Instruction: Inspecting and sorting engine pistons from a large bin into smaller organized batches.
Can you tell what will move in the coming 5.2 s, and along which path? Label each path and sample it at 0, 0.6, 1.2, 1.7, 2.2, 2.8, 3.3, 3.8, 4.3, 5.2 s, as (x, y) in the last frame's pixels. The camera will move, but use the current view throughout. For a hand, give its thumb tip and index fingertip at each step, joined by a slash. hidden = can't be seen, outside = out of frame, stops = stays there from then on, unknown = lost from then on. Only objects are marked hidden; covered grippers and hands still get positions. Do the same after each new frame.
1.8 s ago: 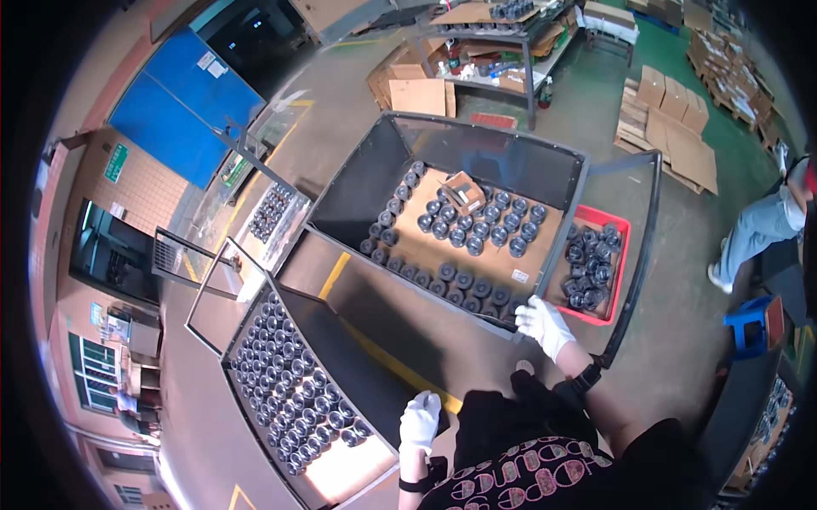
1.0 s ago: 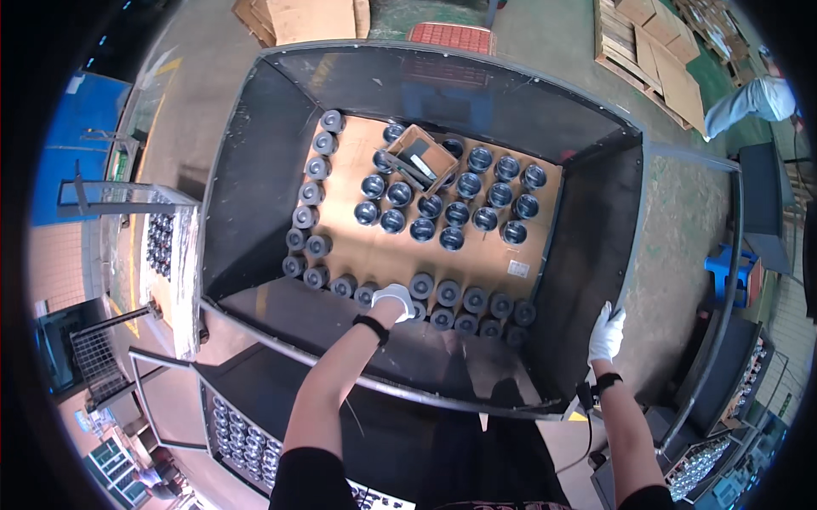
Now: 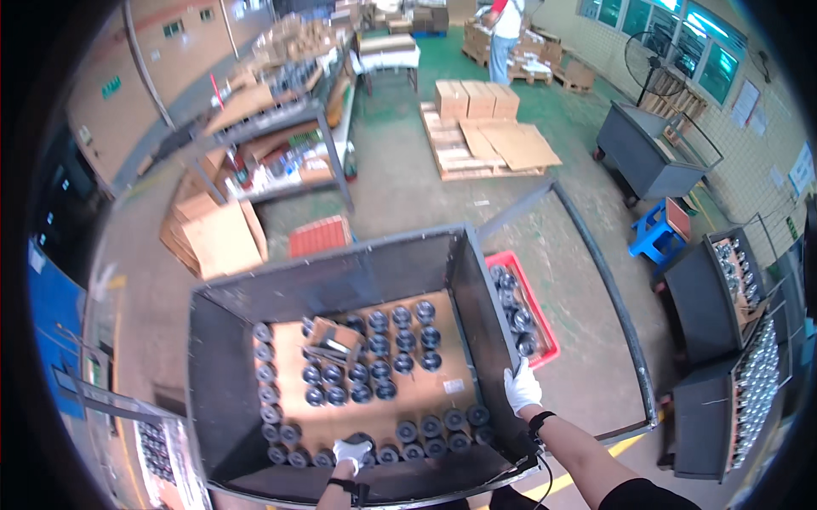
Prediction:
dark gray engine piston: (359, 446) outside (602, 492) (593, 497) (596, 509) hidden hidden (595, 504) outside hidden
left hand: (379, 440)/(360, 435) outside/(500, 499) outside/(623, 501) outside outside outside outside outside outside outside/(599, 509)
right hand: (515, 372)/(534, 360) (564, 479)/(537, 481) (601, 460)/(590, 463) (594, 471)/(592, 472) (601, 489)/(598, 490) (617, 503)/(611, 505) (590, 487)/(586, 486) (586, 492)/(576, 490) outside/(591, 509) outside/(584, 505)

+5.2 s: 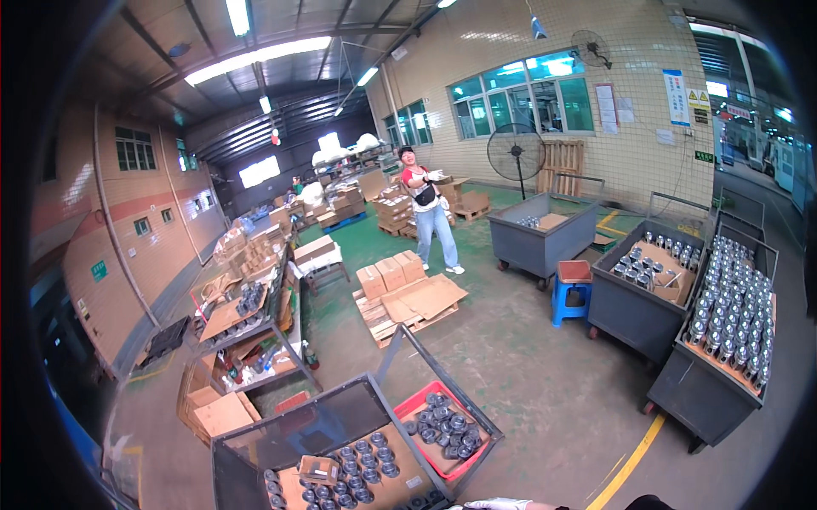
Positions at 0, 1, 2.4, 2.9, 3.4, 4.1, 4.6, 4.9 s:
dark gray engine piston: hidden outside outside outside (473, 503) outside (627, 454) (625, 422)
left hand: outside outside outside outside/(457, 509) (455, 506)/(453, 490) (527, 496)/(536, 492) (627, 436)/(627, 437) (621, 404)/(623, 406)
right hand: outside outside outside outside (463, 474)/(453, 485) (567, 509)/(532, 496) (622, 435)/(613, 443) (619, 415)/(615, 416)

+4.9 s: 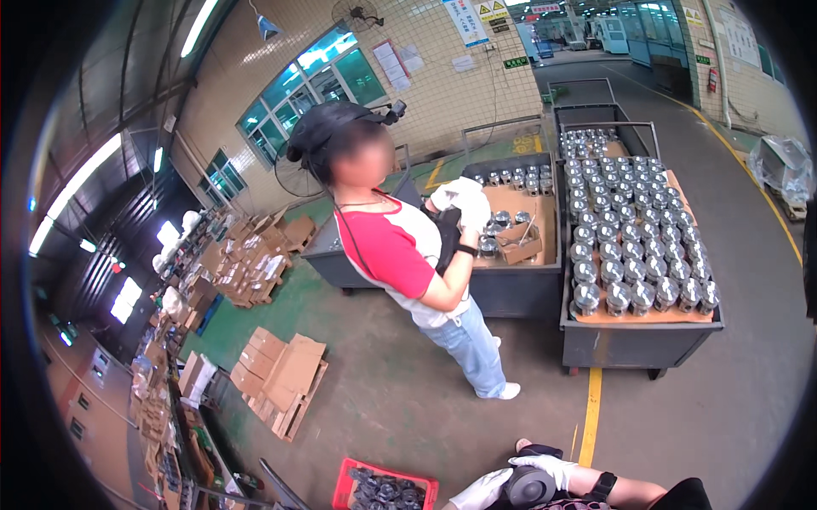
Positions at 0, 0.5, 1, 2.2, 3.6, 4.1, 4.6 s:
dark gray engine piston: (529, 487) (525, 419) (537, 373) (533, 354) (515, 368) (513, 358) (521, 336)
left hand: (509, 480)/(517, 471) (498, 414)/(505, 408) (512, 376)/(513, 368) (506, 346)/(514, 352) (506, 376)/(489, 357) (510, 366)/(496, 345) (526, 339)/(524, 326)
right hand: (519, 476)/(515, 477) (513, 403)/(501, 396) (514, 360)/(505, 369) (523, 353)/(499, 346) (552, 244)/(555, 234) (599, 233)/(597, 227) (554, 288)/(554, 294)

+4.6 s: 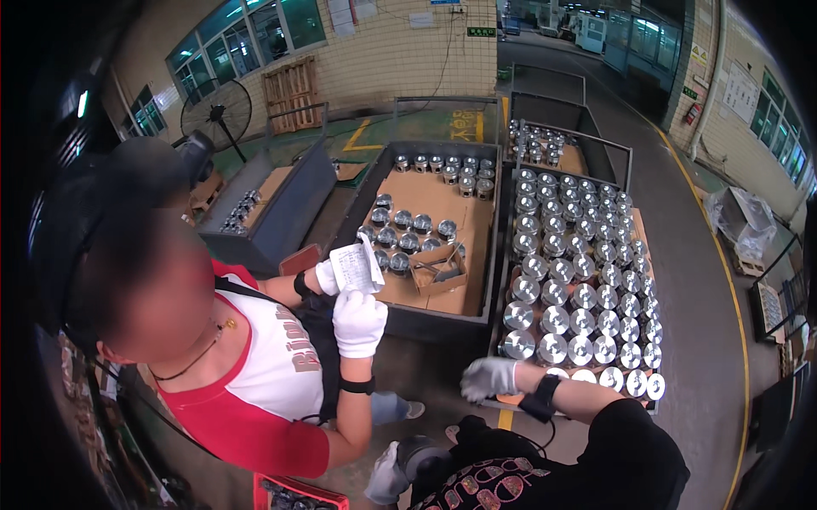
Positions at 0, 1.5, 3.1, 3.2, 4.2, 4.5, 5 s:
dark gray engine piston: (420, 459) (424, 458) outside outside outside outside outside
left hand: (426, 465)/(425, 444) (416, 462)/(409, 451) outside outside outside outside unknown
right hand: (470, 372)/(468, 379) (411, 420)/(405, 432) outside outside (510, 491)/(506, 499) outside outside

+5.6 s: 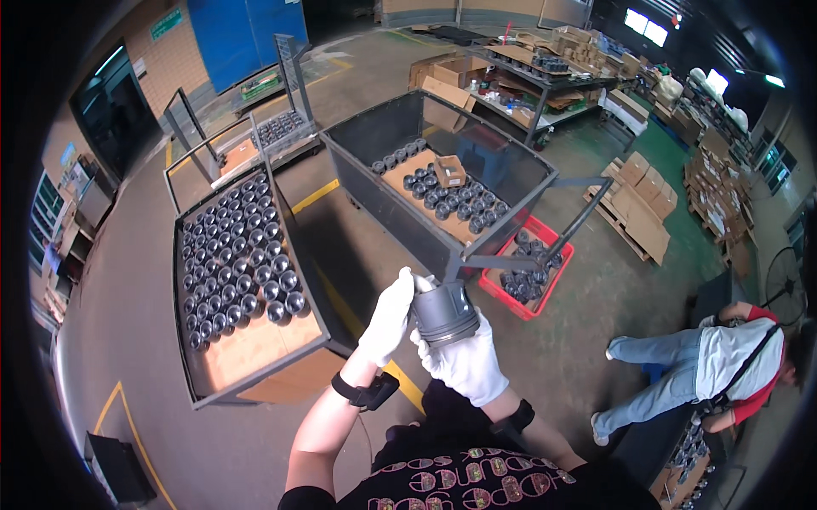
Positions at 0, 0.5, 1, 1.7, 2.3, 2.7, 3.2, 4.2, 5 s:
dark gray engine piston: (443, 312) (413, 175) (382, 131) (392, 171) (389, 180) (389, 198) (395, 192) stops
dark gray engine piston: hidden (376, 184) (376, 184) (376, 184) (376, 184) (376, 184) (376, 184) (418, 135) (437, 110)
left hand: (404, 276)/(431, 290) (394, 186)/(404, 175) (385, 139)/(374, 130) (393, 179)/(390, 185) (385, 192)/(386, 195) (388, 213)/(390, 214) (370, 196)/(375, 188) (419, 135)/(427, 145) (446, 117)/(457, 125)
right hand: (475, 304)/(427, 305) (409, 203)/(435, 167) (403, 134)/(399, 137) (390, 189)/(399, 186) (408, 227)/(406, 237) (407, 227)/(405, 233) (406, 227)/(404, 233) (450, 145)/(445, 143) (459, 149)/(435, 128)

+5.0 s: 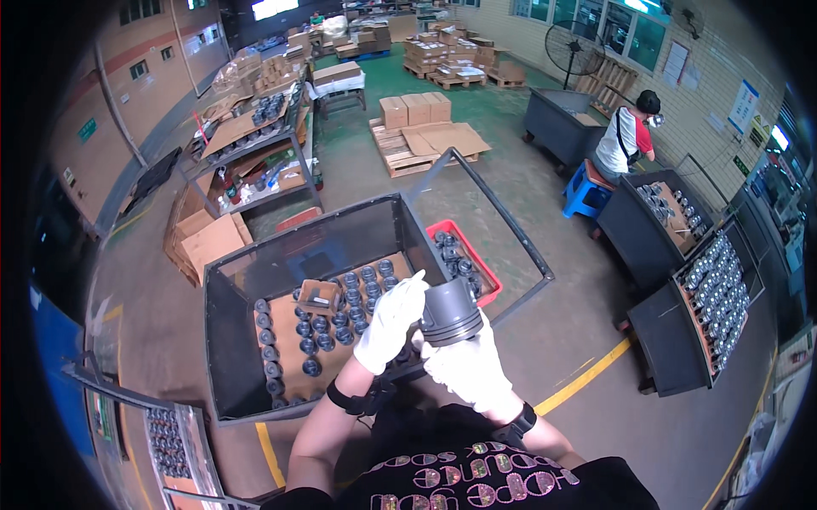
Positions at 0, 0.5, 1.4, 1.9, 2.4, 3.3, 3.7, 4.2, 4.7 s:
dark gray engine piston: (448, 312) (436, 310) (408, 331) (308, 350) (322, 358) (331, 357) stops
dark gray engine piston: (353, 392) (353, 392) (353, 392) (353, 392) (353, 392) (355, 355) (443, 324) (492, 353) (490, 323)
left hand: (418, 296)/(430, 287) (417, 327)/(428, 304) (437, 356)/(395, 313) (334, 367)/(317, 354) (337, 374)/(329, 362) (348, 347)/(352, 352) (441, 357)/(427, 331) (483, 361)/(489, 339) (458, 350)/(464, 333)
right hand: (484, 308)/(426, 321) (427, 339)/(483, 285) (442, 302)/(417, 295) (394, 364)/(397, 358) (412, 373)/(411, 369) (394, 356)/(395, 355) (468, 293)/(454, 295) (513, 320)/(491, 325) (519, 334)/(518, 294)

